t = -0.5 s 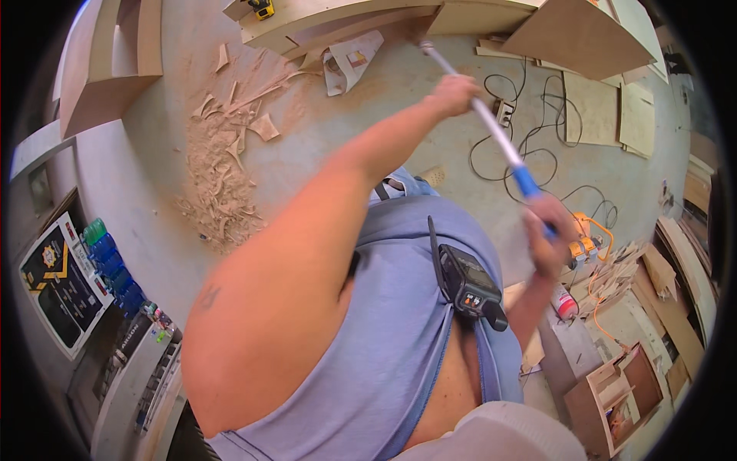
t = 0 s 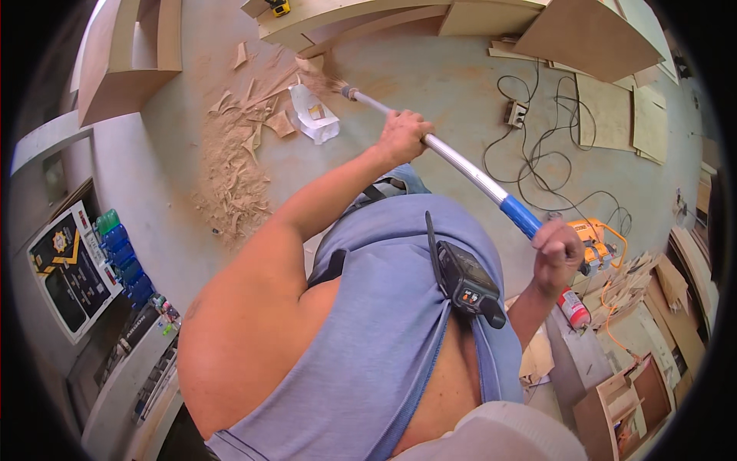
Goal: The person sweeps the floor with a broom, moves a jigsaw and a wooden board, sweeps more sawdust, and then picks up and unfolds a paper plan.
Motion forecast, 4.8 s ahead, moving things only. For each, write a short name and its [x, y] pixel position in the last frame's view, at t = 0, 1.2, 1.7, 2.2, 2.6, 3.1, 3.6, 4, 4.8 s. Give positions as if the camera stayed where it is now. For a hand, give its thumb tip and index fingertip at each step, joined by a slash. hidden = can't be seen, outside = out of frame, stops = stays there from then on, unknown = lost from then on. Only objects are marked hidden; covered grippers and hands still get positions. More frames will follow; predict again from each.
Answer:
straw broom with silver and blue handle: [447, 152] [454, 213] [469, 153] [478, 184] [483, 170] [460, 131] [408, 109] [432, 60] [484, 126]
white paper plan with red and yellow drawings: [313, 114] [313, 114] [313, 114] [307, 110] [248, 94] [243, 169] [231, 70] outside [313, 46]
left hand: [430, 145]/[432, 140] [461, 213]/[465, 193] [301, 150]/[293, 158] [316, 113]/[316, 122] [232, 103]/[232, 109] [228, 199]/[226, 202] [217, 103]/[216, 98] [248, 60]/[244, 53] [233, 93]/[253, 86]
right hand: [559, 247]/[552, 257] [550, 393]/[553, 371] [652, 290]/[641, 315] [633, 313]/[622, 334] [653, 298]/[642, 312] [657, 204]/[647, 227] [527, 104]/[532, 112] [438, 25]/[432, 33] [420, 86]/[455, 59]

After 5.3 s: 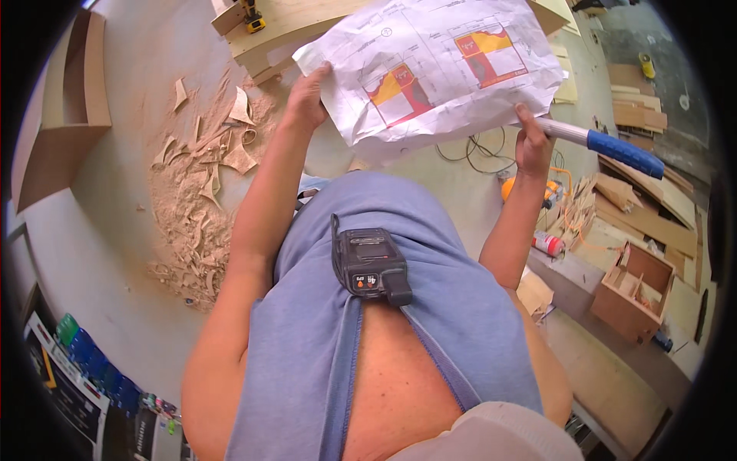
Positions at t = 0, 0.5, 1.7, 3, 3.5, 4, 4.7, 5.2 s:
straw broom with silver and blue handle: [562, 130] [552, 141] [548, 156] [574, 125] [582, 152] [600, 175] [555, 185] [551, 196]
white paper plan with red and yellow drawings: [432, 71] [415, 77] [410, 66] [493, 88] [505, 124] [503, 121] [489, 97] [495, 104]
left hand: [332, 61]/[334, 58] [301, 20]/[305, 21] outside [411, 72]/[388, 66] [427, 86]/[406, 79] [427, 60]/[422, 58] outside outside
right hand: [518, 107]/[524, 89] [519, 114]/[526, 101] [508, 126]/[516, 103] [539, 117]/[536, 99] [546, 136]/[548, 118] [564, 150]/[573, 132] [530, 158]/[535, 146] [521, 169]/[523, 161]

